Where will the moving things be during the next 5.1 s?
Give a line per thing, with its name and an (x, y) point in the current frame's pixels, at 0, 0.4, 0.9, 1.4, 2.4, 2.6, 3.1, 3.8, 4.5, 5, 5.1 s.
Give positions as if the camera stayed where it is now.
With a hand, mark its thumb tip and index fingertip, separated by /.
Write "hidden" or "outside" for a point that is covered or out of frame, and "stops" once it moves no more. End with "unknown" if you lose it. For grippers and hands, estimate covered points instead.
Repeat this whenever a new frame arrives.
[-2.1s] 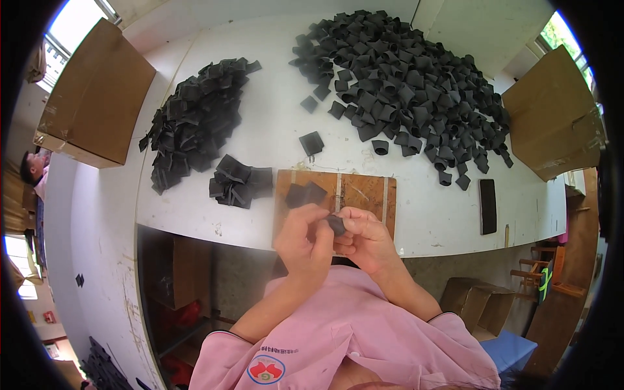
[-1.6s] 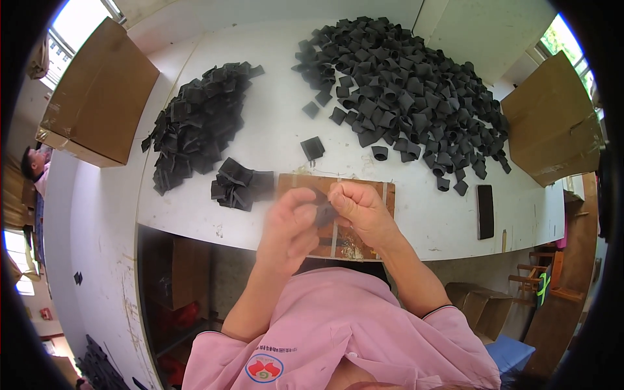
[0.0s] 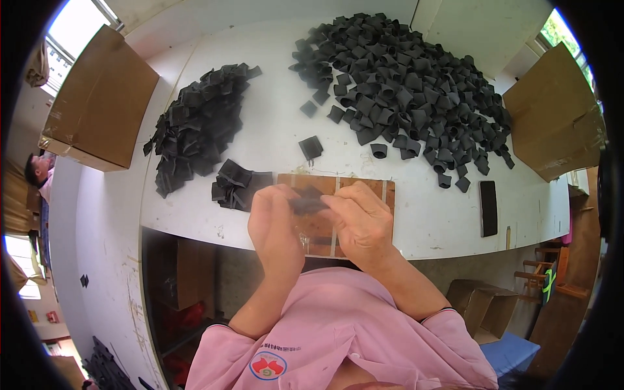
black fabric sleeve: (307, 205) (325, 204) (316, 205) (317, 203) hidden hidden hidden hidden hidden hidden hidden
black fabric sleeve: (310, 147) (310, 147) (310, 147) (310, 147) (308, 231) (323, 248) (330, 252) (324, 227) (319, 204) (330, 208) (309, 201)
left hand: (279, 193)/(288, 199) (309, 204)/(308, 197) (305, 200)/(304, 202) (309, 204)/(307, 203) (295, 230)/(292, 231) (303, 245)/(305, 240) (316, 246)/(318, 241) (313, 231)/(306, 226) (303, 203)/(310, 190) (312, 206)/(315, 196) (294, 200)/(299, 195)
right hand: (322, 215)/(328, 199) (332, 209)/(329, 197) (322, 214)/(327, 203) (319, 210)/(325, 202) (321, 227)/(315, 223) (328, 231)/(322, 232) (329, 237)/(325, 233) (336, 229)/(335, 226) (329, 187)/(331, 206) (319, 222)/(334, 200) (318, 219)/(331, 202)

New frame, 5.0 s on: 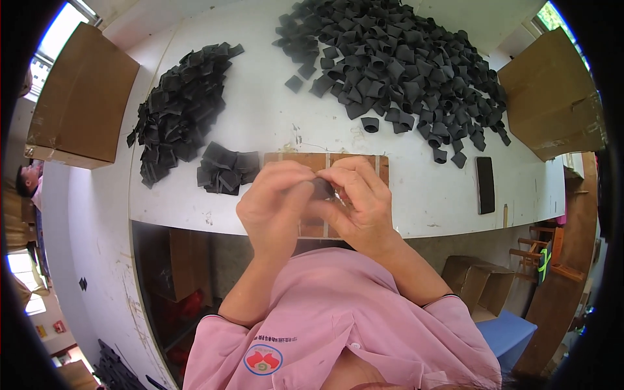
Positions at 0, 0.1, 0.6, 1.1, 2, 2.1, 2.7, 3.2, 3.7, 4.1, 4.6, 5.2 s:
black fabric sleeve: (321, 188) (298, 182) (298, 186) hidden hidden hidden hidden hidden hidden hidden hidden hidden
black fabric sleeve: (286, 178) (286, 178) (286, 178) (289, 179) (312, 202) (315, 197) (320, 213) (314, 197) (309, 188) (302, 188) (302, 188) (356, 80)
left hand: (301, 187)/(305, 176) (281, 181)/(287, 176) (279, 188)/(282, 184) (279, 181)/(274, 177) (311, 214)/(313, 212) (313, 213)/(316, 209) (311, 212)/(308, 201) (286, 188)/(294, 175) (298, 187)/(297, 182) (278, 192)/(283, 187) (293, 193)/(289, 190) (292, 175)/(289, 170)
right hand: (310, 204)/(326, 179) (308, 201)/(322, 182) (313, 191)/(324, 185) (323, 215)/(324, 210) (319, 219)/(324, 209) (321, 215)/(324, 203) (332, 207)/(329, 209) (320, 173)/(320, 191) (303, 208)/(321, 178) (320, 192)/(323, 181) (312, 193)/(318, 181) (360, 114)/(348, 129)

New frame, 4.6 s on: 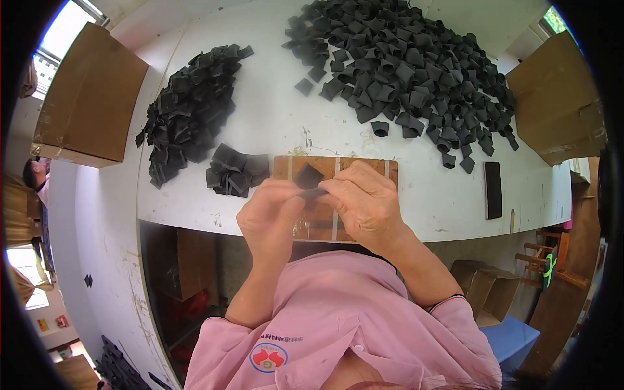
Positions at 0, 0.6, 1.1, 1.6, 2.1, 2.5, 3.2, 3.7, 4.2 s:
black fabric sleeve: (313, 193) (368, 86) hidden hidden hidden hidden hidden hidden hidden
black fabric sleeve: (309, 176) (309, 179) (318, 204) (350, 220) (348, 223) (330, 202) (331, 212) (322, 199) (326, 194)
left hand: (304, 198)/(300, 195) (302, 179)/(299, 174) (319, 209)/(310, 200) (331, 224)/(338, 215) (334, 218)/(335, 221) (325, 213)/(326, 212) (320, 209)/(318, 199) (297, 191)/(307, 176) (311, 195)/(305, 169)
right hand: (323, 199)/(329, 187) (371, 121)/(360, 135) (331, 214)/(333, 199) (354, 201)/(348, 205) (344, 207)/(343, 204) (334, 215)/(335, 208) (345, 205)/(344, 218) (330, 180)/(333, 199) (334, 180)/(337, 182)

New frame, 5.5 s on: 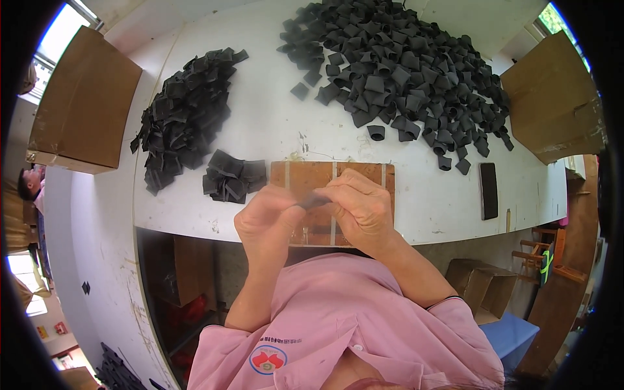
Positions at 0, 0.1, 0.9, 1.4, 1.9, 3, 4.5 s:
black fabric sleeve: hidden hidden hidden hidden hidden (293, 183) (309, 213)
left hand: (304, 207)/(297, 208) (310, 203)/(302, 205) (314, 198)/(305, 197) (314, 198)/(314, 193) (322, 201)/(318, 193) (284, 192)/(282, 187) (297, 200)/(296, 197)
right hand: (325, 210)/(322, 193) (328, 209)/(326, 189) (321, 206)/(332, 196) (322, 204)/(329, 192) (321, 208)/(324, 196) (344, 201)/(340, 207) (316, 223)/(323, 214)

